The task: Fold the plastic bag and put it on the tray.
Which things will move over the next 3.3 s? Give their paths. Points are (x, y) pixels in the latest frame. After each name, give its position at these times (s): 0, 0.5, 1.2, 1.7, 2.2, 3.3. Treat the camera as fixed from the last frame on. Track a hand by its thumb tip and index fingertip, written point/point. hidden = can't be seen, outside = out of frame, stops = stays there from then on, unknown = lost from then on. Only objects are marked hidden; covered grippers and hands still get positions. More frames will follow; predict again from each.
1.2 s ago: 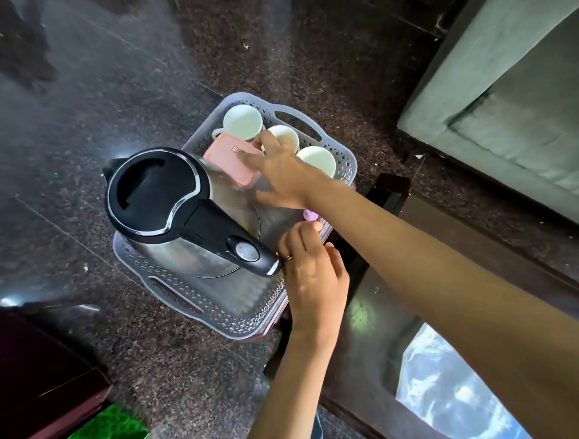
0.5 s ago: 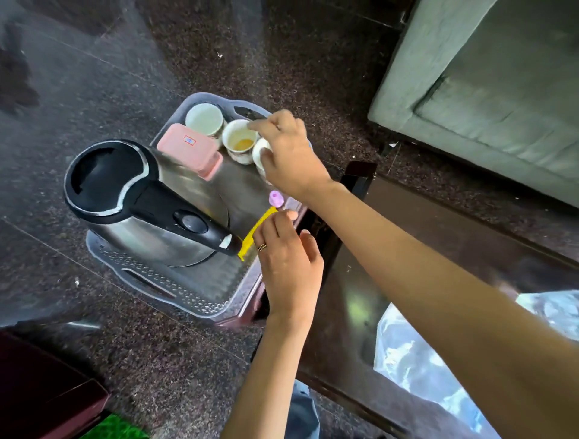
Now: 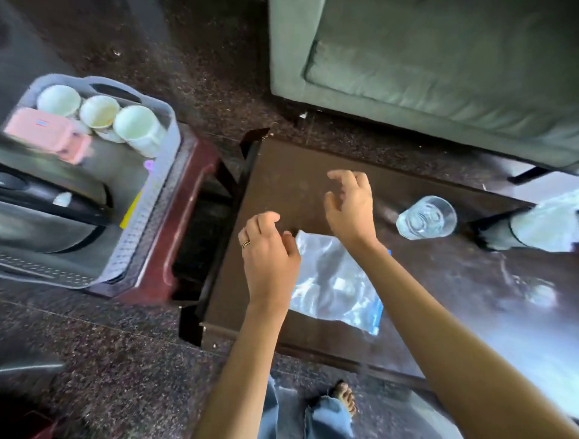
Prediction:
clear plastic bag with blue zip: (333, 281) (333, 281) (363, 276) (361, 277) (361, 280) (227, 173)
left hand: (284, 234)/(277, 218) (303, 288)/(277, 274) (370, 293)/(364, 267) (370, 327)/(363, 284) (369, 335)/(368, 298) (204, 158)/(216, 164)
right hand: (333, 197)/(329, 177) (339, 297)/(350, 266) (376, 284)/(350, 283) (372, 289)/(375, 281) (375, 286)/(388, 281) (258, 198)/(263, 185)

